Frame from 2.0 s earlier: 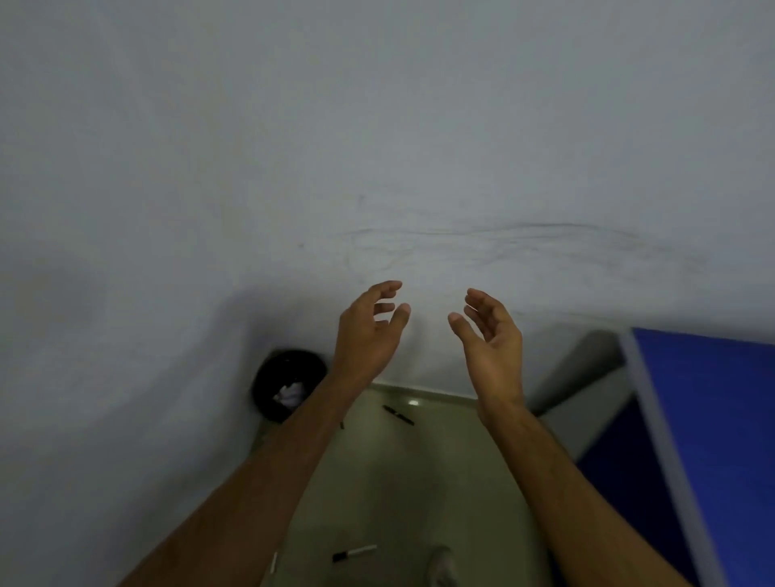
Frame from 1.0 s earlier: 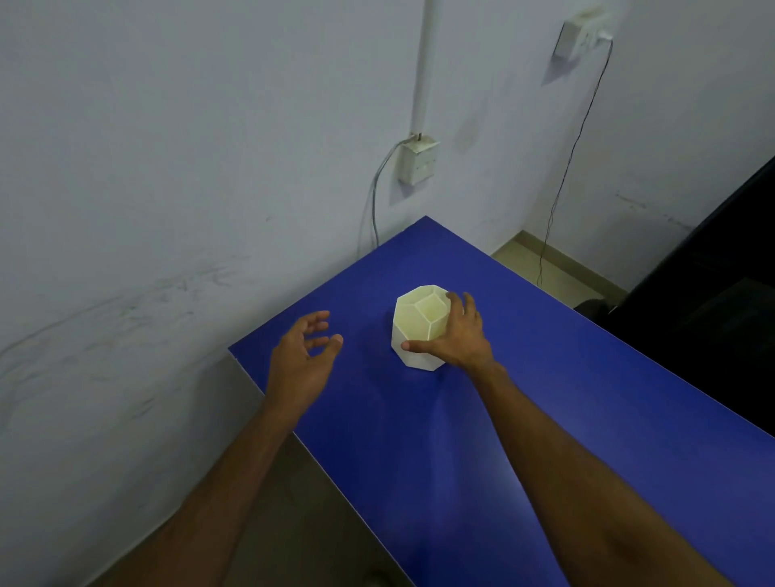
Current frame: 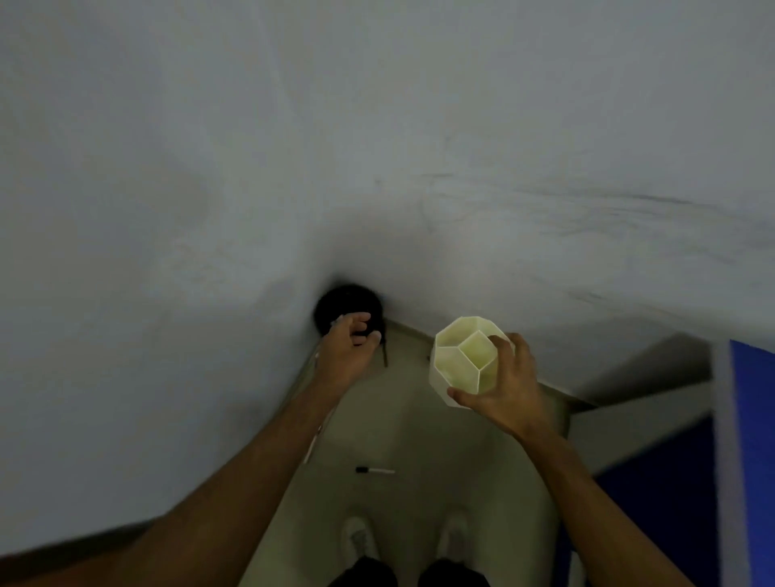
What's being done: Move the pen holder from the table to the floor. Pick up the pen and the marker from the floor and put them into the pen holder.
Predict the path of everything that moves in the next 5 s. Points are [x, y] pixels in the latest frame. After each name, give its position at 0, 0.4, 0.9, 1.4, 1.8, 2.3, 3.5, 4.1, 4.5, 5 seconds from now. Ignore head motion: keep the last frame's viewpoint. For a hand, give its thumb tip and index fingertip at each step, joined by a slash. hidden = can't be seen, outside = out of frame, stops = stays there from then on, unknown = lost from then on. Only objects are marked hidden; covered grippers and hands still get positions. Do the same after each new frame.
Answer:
white compartmented pen holder: [469, 361] [397, 369] [375, 381] [372, 382] [373, 388] stops
white marker with black cap: [375, 471] [375, 471] [375, 471] [375, 471] [375, 471] [375, 471] [369, 407] [377, 371] [368, 370] [368, 382]
white marker with green cap: [311, 448] [311, 448] [311, 448] [311, 448] [311, 448] [311, 448] [315, 432] [353, 373] [357, 379] [361, 390]
left hand: [371, 338]/[364, 324] [330, 368]/[323, 360] [339, 382]/[334, 376] [349, 376]/[345, 368] [352, 383]/[349, 373] [326, 408]/[322, 403] [318, 440]/[313, 431] [353, 370]/[354, 366] [358, 378]/[357, 373] [361, 392]/[361, 380]
right hand: [444, 395]/[482, 339] [395, 405]/[407, 352] [384, 404]/[381, 367] [383, 400]/[373, 368] [381, 403]/[372, 370] [361, 449]/[360, 441] [361, 410]/[364, 412] [375, 368]/[375, 364] [364, 373]/[363, 370] [364, 383]/[361, 377]

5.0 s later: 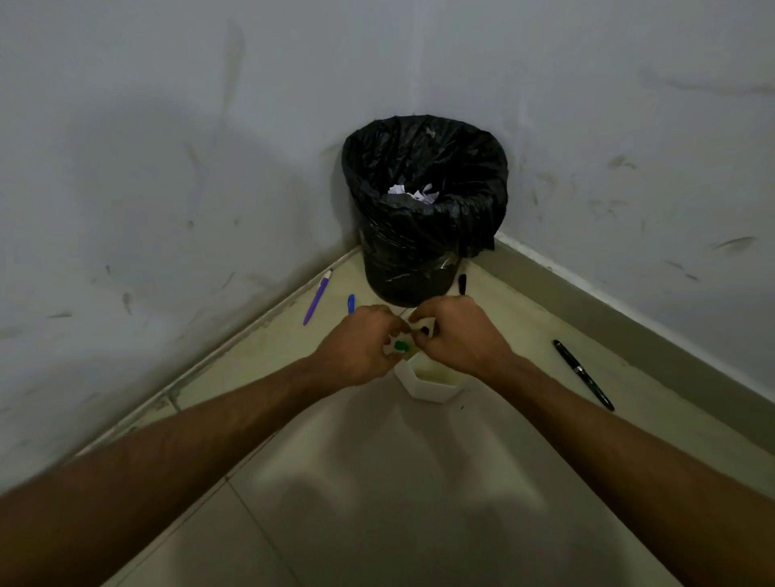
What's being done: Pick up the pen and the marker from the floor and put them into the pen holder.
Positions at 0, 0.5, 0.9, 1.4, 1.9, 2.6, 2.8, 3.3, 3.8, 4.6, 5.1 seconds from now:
white marker with black cap: [424, 332] [419, 340] [415, 347] stops
purple and white pen: [317, 298] [317, 298] [317, 298] [322, 288] [328, 280] [431, 267] [445, 280] [438, 311] [432, 303] stops
blue-capped ballpoint pen: [351, 305] [351, 305] [346, 302] [318, 355] [383, 395] [532, 314] [516, 304] [470, 306] [469, 313] stops
thick black pen with silver trim: [584, 375] [584, 375] [584, 375] [584, 375] [584, 375] [584, 375] [584, 375] [584, 375] [584, 375] [564, 341] [566, 329]
slim black pen: [461, 286] [461, 286] [461, 286] [461, 286] [461, 286] [461, 286] [461, 286] [461, 286] [461, 286] [461, 286] [459, 318]
left hand: [398, 352]/[405, 326] [286, 340]/[289, 333] [291, 322]/[295, 317] [313, 301]/[307, 288] [326, 289]/[318, 291] [438, 246]/[441, 239] [451, 264]/[453, 256] [444, 295]/[442, 295] [445, 279]/[443, 260] [510, 282]/[506, 272] [481, 302]/[478, 285]
right hand: [414, 328]/[410, 314] [321, 376]/[321, 359] [340, 337]/[345, 319] [322, 379]/[331, 353] [389, 393]/[386, 399] [551, 295]/[544, 294] [537, 290]/[530, 286] [472, 299]/[468, 292] [526, 319]/[521, 316] [569, 345]/[567, 354] [547, 328]/[546, 331]

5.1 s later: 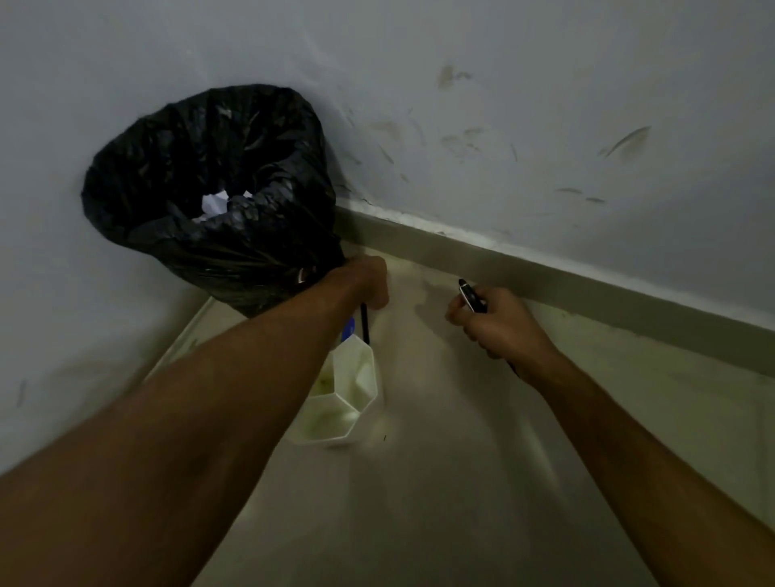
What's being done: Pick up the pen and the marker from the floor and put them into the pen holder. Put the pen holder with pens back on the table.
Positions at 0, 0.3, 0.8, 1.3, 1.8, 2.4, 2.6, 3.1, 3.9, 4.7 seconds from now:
white compartmented pen holder: [339, 397] [339, 397] [339, 397] [339, 397] [339, 397] [339, 397] [339, 397] [325, 384] hidden hidden
thick black pen with silver trim: [477, 304] [481, 313] [443, 320] [380, 344] [379, 350] [368, 380] [368, 380] [368, 380] hidden hidden
slim black pen: [364, 322] [411, 266] [327, 351] [313, 375] [354, 379] [360, 402] [360, 402] [360, 402] hidden hidden
left hand: [379, 298]/[375, 277] [400, 284]/[402, 266] [350, 299]/[359, 302] [299, 360]/[303, 338] [342, 391]/[351, 382] [288, 385]/[294, 359] [210, 378]/[216, 356] [222, 360]/[227, 348] unknown
right hand: [452, 312]/[453, 315] [457, 315]/[459, 320] [435, 272]/[417, 300] [364, 331]/[363, 332] [371, 360]/[364, 347] [376, 425]/[378, 354] [344, 477]/[358, 339] [318, 442]/[322, 325] unknown

